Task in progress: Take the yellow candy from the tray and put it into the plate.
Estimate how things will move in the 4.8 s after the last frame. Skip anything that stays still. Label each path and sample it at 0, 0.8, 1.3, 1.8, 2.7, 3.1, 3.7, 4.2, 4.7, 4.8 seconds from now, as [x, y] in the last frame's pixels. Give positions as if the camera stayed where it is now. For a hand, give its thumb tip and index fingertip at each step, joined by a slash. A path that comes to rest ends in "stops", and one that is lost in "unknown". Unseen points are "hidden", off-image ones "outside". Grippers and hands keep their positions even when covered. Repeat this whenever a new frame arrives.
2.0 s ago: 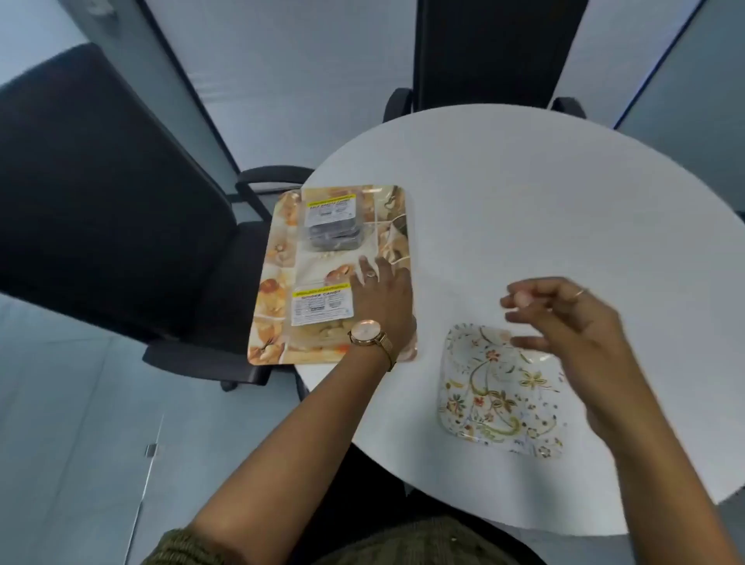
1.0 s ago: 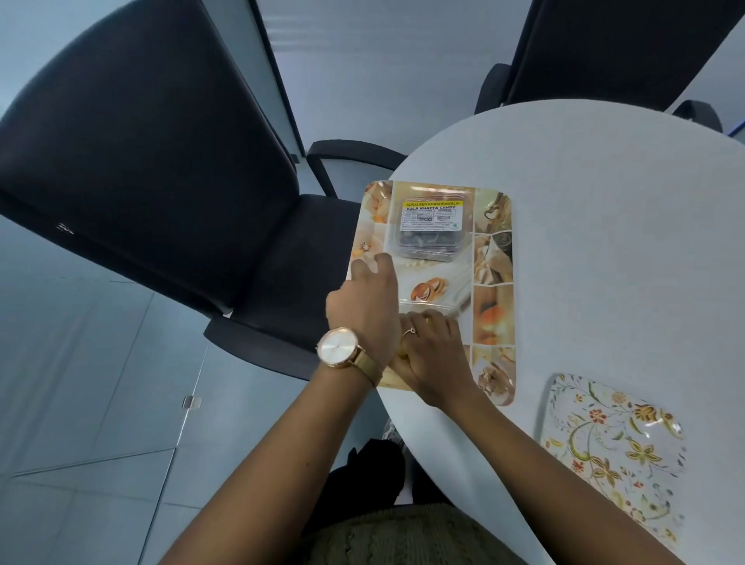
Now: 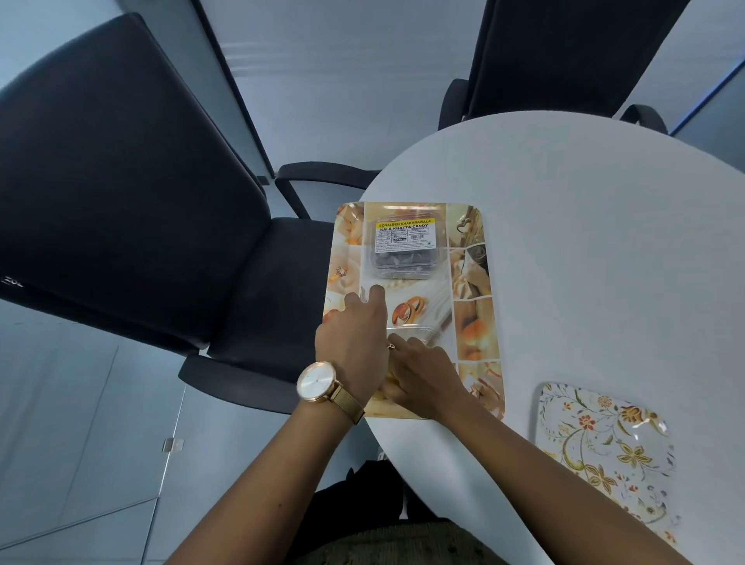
handful of yellow candy: hidden hidden hidden [450, 345] [650, 423] [631, 421] [622, 425] [614, 428] [609, 427] [617, 428]
clear ginger candy box lid: hidden hidden hidden hidden [403, 332] [404, 337] [390, 354] stops
left hand: [376, 331]/[377, 290] [369, 332]/[373, 293] [369, 330]/[377, 295] [412, 337]/[415, 313] [435, 346]/[434, 319] [436, 354]/[431, 328] [444, 362]/[435, 326] [455, 371]/[444, 317] [463, 374]/[439, 322] [467, 372]/[438, 323]
right hand: [368, 374]/[379, 349] [369, 350]/[385, 338] [386, 314]/[384, 331] [453, 294]/[437, 317] [653, 374]/[644, 400] [593, 384]/[595, 412] [577, 393]/[583, 399] [580, 397]/[586, 397] [604, 401]/[601, 384] [592, 390]/[604, 381]

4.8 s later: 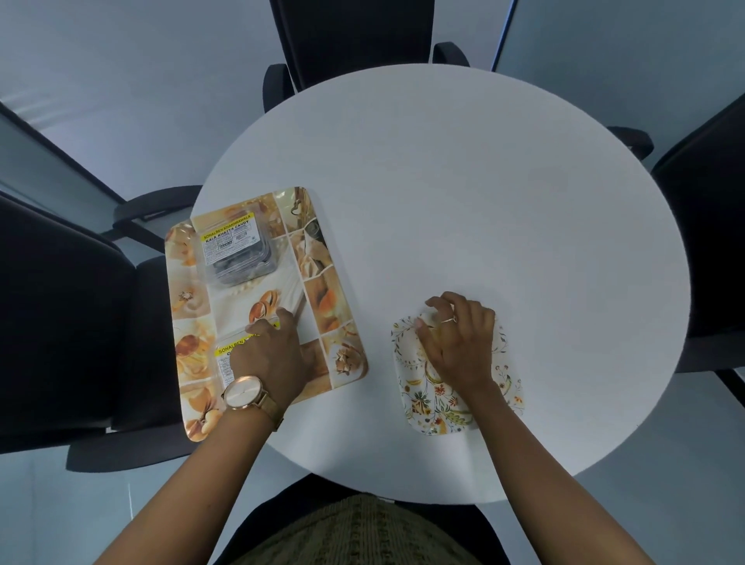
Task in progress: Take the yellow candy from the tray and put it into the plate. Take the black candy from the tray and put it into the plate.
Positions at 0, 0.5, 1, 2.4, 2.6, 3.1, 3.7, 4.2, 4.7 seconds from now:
handful of yellow candy: [434, 341] [457, 336] stops
handful of black candy: [242, 263] [242, 263] [242, 263] [231, 251] [229, 246] [224, 235] [382, 305] [430, 381] [435, 379]
clear black candy box lid: [232, 240] [232, 235] [162, 220] [153, 231] [153, 228] [156, 221] [233, 242] stops
left hand: [314, 344]/[277, 310] [295, 249]/[233, 206] [143, 241]/[142, 223] [137, 245]/[124, 221] [140, 244]/[126, 219] [147, 236]/[137, 213] [273, 263]/[253, 247] [323, 295]/[298, 283] [353, 316]/[334, 302]
right hand: [424, 314]/[434, 302] [322, 265]/[341, 252] [203, 264]/[215, 244] [209, 244]/[225, 244] [209, 244]/[225, 242] [205, 227]/[219, 230] [358, 267]/[362, 280] [425, 383]/[423, 377] [419, 396]/[429, 383]

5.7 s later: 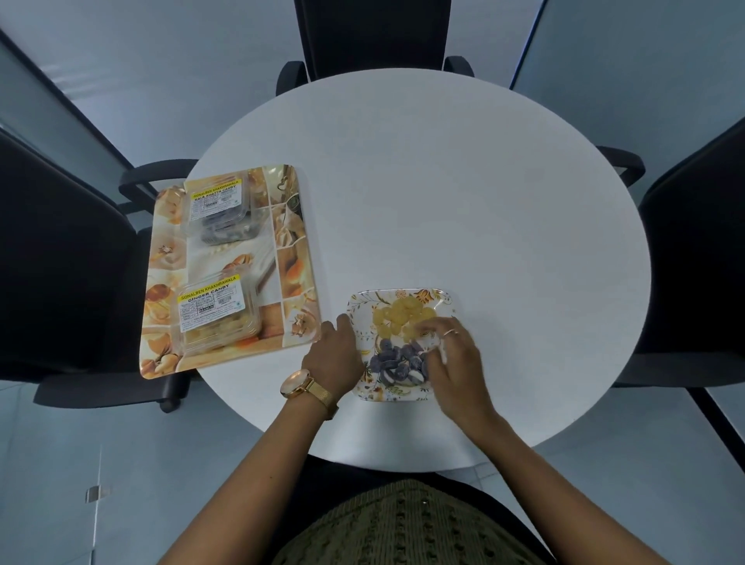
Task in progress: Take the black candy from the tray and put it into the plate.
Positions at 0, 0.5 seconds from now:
square floral plate: [402, 345] [400, 324]
left hand: [352, 348]/[345, 326] [349, 324]/[343, 299]
right hand: [439, 347]/[425, 324] [445, 336]/[454, 324]

